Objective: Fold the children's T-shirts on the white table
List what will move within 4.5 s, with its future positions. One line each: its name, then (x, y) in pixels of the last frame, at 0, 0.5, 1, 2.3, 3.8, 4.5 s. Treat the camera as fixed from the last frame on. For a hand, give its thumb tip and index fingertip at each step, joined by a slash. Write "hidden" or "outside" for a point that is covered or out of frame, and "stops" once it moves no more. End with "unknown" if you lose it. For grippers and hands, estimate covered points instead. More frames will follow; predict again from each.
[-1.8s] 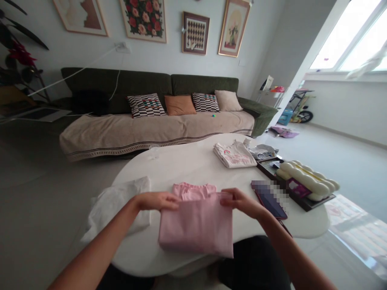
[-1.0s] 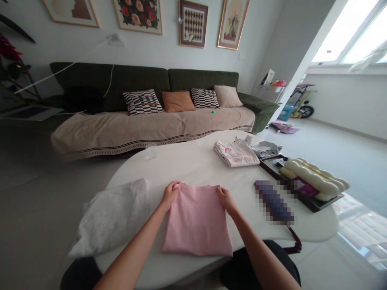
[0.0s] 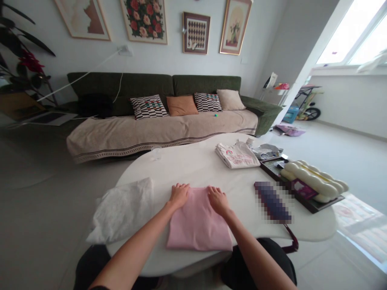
pink T-shirt: (198, 219) (206, 244) (199, 188) (196, 215) (197, 214) (201, 223)
left hand: (191, 195)/(193, 190) (182, 208)/(182, 205) (182, 210)/(187, 206) (195, 214)/(188, 198) (182, 202)/(180, 189) (180, 242)/(183, 228)
right hand: (209, 197)/(206, 188) (211, 199)/(213, 195) (232, 201)/(224, 198) (202, 209)/(202, 195) (222, 221)/(224, 206) (227, 225)/(228, 224)

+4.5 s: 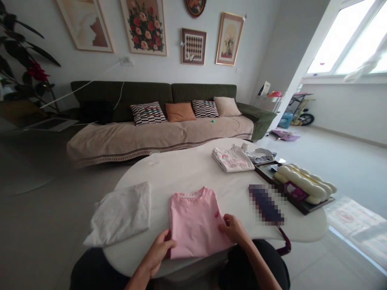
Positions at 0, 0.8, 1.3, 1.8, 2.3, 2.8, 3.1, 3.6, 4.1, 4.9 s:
pink T-shirt: (196, 224) (227, 208) (238, 155) (233, 158) stops
light grey T-shirt with blue lettering: (121, 214) (121, 214) (121, 214) (121, 214) (124, 215) (158, 246) (154, 247) (144, 265) (166, 227) (191, 217)
left hand: (176, 243)/(179, 230) (208, 207)/(204, 195) (228, 158)/(226, 155) unknown
right hand: (222, 227)/(223, 227) (244, 194)/(240, 195) (252, 152)/(252, 151) (228, 166)/(227, 161) (201, 229)/(197, 222) (184, 246)/(180, 236) (183, 250)/(177, 228) outside (220, 135)/(223, 139) (244, 246)/(236, 241)

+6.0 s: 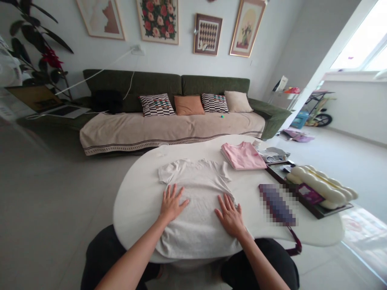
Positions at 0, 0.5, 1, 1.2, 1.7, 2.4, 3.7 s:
light grey T-shirt with blue lettering: (197, 208) (197, 211) (196, 204) (196, 201) (196, 201) (196, 201) (196, 193)
left hand: (188, 201)/(183, 188) (184, 179)/(185, 171) (188, 177)/(184, 168) (187, 174)/(183, 165) unknown
right hand: (217, 210)/(220, 196) (216, 181)/(215, 174) (213, 176)/(216, 169) unknown

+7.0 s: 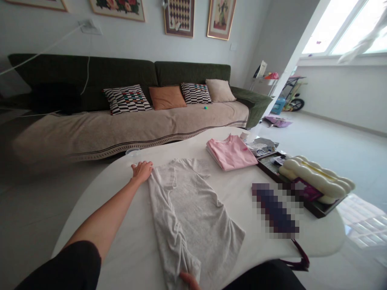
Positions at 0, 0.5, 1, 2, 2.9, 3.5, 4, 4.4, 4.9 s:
light grey T-shirt with blue lettering: (190, 219) (193, 219) (193, 220) (183, 226) (184, 225) (183, 230) outside (185, 241) (186, 238)
left hand: (152, 166)/(153, 166) (175, 187)/(172, 177) (201, 169)/(199, 166) (164, 179)/(165, 172) (191, 173)/(184, 162) outside outside (167, 208)/(166, 202) (162, 209)/(160, 200)

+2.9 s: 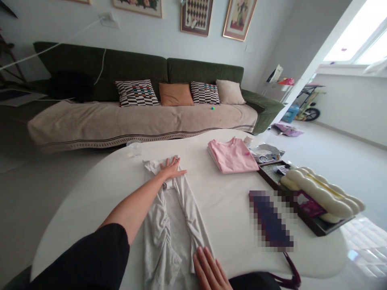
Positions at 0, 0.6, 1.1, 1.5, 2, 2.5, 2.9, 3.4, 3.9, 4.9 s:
light grey T-shirt with blue lettering: (174, 222) (171, 226) (160, 286) (172, 237) (174, 234) (173, 201) (177, 225) (173, 221) (179, 221) (176, 232)
left hand: (188, 171)/(182, 159) outside outside (157, 202)/(157, 196) (153, 202)/(153, 193) (119, 229)/(124, 222) (154, 220)/(167, 215) (152, 248)/(160, 233) (171, 226)/(174, 206) (176, 202)/(173, 188)

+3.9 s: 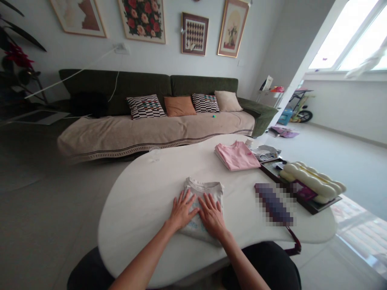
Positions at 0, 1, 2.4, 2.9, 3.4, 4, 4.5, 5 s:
pink T-shirt: (238, 155) (238, 155) (238, 155) (238, 155) (238, 155) (249, 150) (244, 150) (203, 166)
light grey T-shirt with blue lettering: (201, 208) (201, 216) (239, 205) (241, 152) (239, 156) (237, 156) (235, 155) (194, 172)
left hand: (198, 209)/(197, 195) (197, 193)/(193, 183) (228, 202)/(222, 191) (234, 161)/(229, 152) (228, 152)/(224, 147) (218, 179)/(215, 173) unknown
right hand: (200, 210)/(199, 198) (204, 193)/(208, 183) (260, 203)/(252, 196) (256, 156)/(259, 152) (250, 163)/(251, 166) (248, 162)/(249, 163) (246, 155)/(244, 156) (229, 158)/(226, 157)

